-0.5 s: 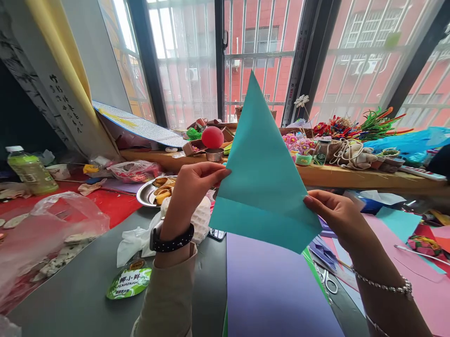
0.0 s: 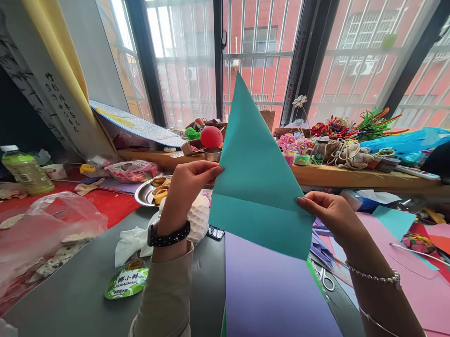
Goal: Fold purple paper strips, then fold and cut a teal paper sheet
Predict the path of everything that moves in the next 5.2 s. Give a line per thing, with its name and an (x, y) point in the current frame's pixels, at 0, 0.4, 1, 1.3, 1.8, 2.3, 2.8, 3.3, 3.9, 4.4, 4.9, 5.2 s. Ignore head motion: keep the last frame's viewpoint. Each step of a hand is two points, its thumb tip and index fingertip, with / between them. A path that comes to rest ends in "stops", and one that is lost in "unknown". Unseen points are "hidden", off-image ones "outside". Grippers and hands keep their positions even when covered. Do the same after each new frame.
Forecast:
teal folded paper sheet: (257, 183) (256, 184) (251, 177) (254, 183) (282, 294) (265, 304) (265, 297) stops
clear plastic ruler: (342, 271) (342, 271) (342, 271) (342, 271) (342, 271) (342, 271) (342, 271) (339, 266) (346, 261) (293, 260) (291, 250) (292, 254)
left hand: (228, 169)/(224, 167) (225, 167)/(222, 166) (218, 165)/(214, 163) (217, 167)/(215, 166) (264, 230)/(260, 231) (257, 251)/(253, 247) (254, 254)/(253, 237) (252, 250)/(249, 231) (251, 247)/(248, 232) (250, 243)/(246, 230) stops
right hand: (299, 199)/(302, 210) (299, 199)/(302, 205) (303, 195)/(301, 202) (304, 201)/(307, 213) (358, 284)/(352, 286) outside/(263, 295) outside/(263, 295) (347, 284)/(339, 267) (369, 276)/(365, 272) (301, 261)/(301, 267) (293, 253)/(289, 253) (290, 255)/(289, 258)

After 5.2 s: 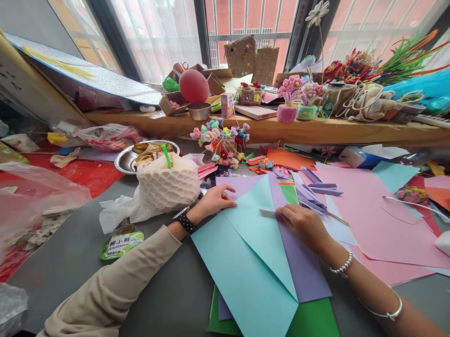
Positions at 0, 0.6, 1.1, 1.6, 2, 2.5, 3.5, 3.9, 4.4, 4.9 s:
clear plastic ruler: (283, 216) (285, 216) (283, 218) (283, 217) (289, 231) (295, 247) (320, 292) (324, 297) (332, 287) (293, 238)
left hand: (239, 205)/(236, 194) (231, 212)/(230, 199) (247, 206)/(247, 193) (261, 239)/(265, 206) stops
right hand: (281, 213)/(279, 216) (283, 217)/(280, 221) (283, 217)/(279, 219) (284, 219)/(277, 217) (293, 233)/(280, 227) (302, 250)/(286, 244) (335, 312)/(301, 295) (339, 320)/(305, 303) (355, 305)/(323, 283) (301, 233)/(287, 227)

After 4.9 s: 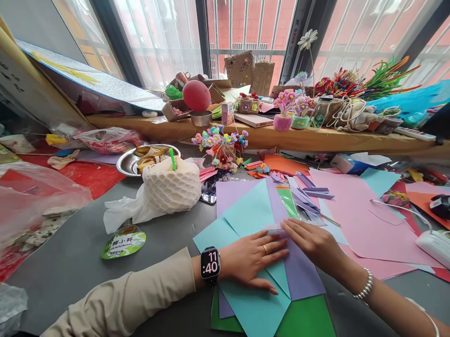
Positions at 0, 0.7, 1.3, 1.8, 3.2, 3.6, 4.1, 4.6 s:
clear plastic ruler: (290, 231) (284, 218) (281, 211) (283, 211) (278, 201) (276, 195) stops
right hand: (297, 233)/(284, 227) (285, 221)/(276, 215) (281, 216)/(273, 211) (277, 224)/(273, 210) (265, 210)/(269, 198) (262, 204)/(267, 192) (261, 196)/(269, 186) (267, 200)/(269, 191)

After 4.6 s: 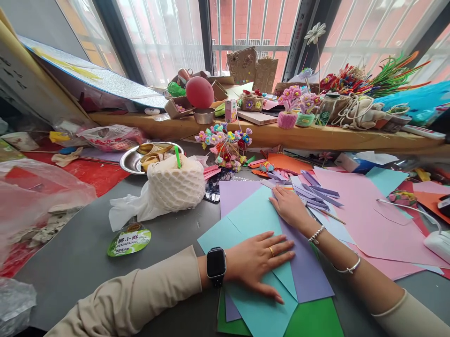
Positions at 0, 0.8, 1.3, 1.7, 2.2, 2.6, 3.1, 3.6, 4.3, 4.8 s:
clear plastic ruler: (281, 191) (280, 207) (280, 194) (279, 190) (284, 179) (278, 200) (278, 217) (296, 262) (322, 216) (338, 223)
right hand: (271, 198)/(273, 189) (279, 206)/(279, 208) (281, 195)/(279, 198) (281, 190)/(277, 192) (284, 179)/(281, 177) (282, 203)/(274, 200) (278, 217)/(278, 221) (308, 271)/(291, 267) (314, 212)/(309, 211) (264, 199)/(264, 190)

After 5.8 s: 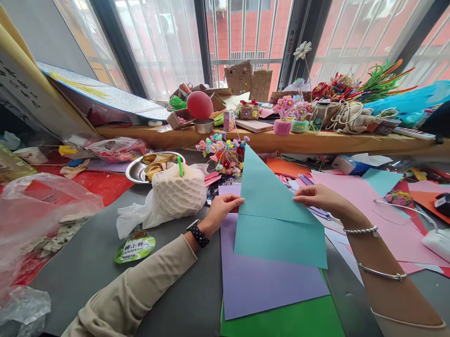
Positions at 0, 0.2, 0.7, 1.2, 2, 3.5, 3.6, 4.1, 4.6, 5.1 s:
teal folded paper sheet: (274, 213) (280, 214) (276, 208) (272, 197) (303, 239) (276, 257) (272, 262) (269, 263) (270, 264) (273, 266)
left hand: (246, 200)/(245, 202) (248, 203)/(247, 204) (250, 205)/(251, 205) (246, 199)/(247, 199) (258, 214)/(263, 211) (268, 245)/(259, 235) (271, 264)/(273, 238) (267, 270)/(276, 233) (261, 241)/(262, 215) (261, 241)/(261, 216)
right hand: (294, 199)/(296, 204) (298, 196)/(297, 200) (299, 201)/(307, 206) (303, 197)/(308, 202) (320, 202)/(316, 203) (294, 190)/(293, 191) (286, 193)/(286, 194) (298, 212)/(291, 213) (300, 234)/(299, 237) (308, 221)/(290, 226)

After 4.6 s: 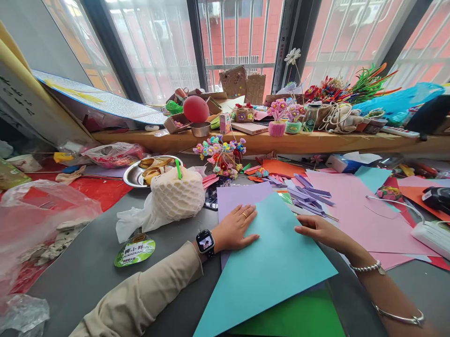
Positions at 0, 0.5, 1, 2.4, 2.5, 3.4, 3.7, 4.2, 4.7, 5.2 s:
teal folded paper sheet: (269, 262) (271, 263) (267, 258) (254, 265) (254, 265) (251, 268) stops
left hand: (259, 240)/(259, 214) (259, 239)/(259, 215) (266, 258)/(257, 222) (260, 237)/(266, 217) (246, 222)/(255, 207) (270, 257)/(268, 218) (267, 250)/(267, 219) (264, 245)/(266, 219) (268, 252)/(266, 220) (267, 252)/(265, 222)
right hand: (296, 231)/(295, 235) (302, 217)/(287, 224) (296, 223)/(281, 207) (269, 232)/(261, 212) (268, 231)/(260, 212) (267, 244)/(260, 216) (274, 251)/(264, 222) (270, 250)/(262, 222) (269, 256)/(263, 223) (284, 278)/(272, 244)

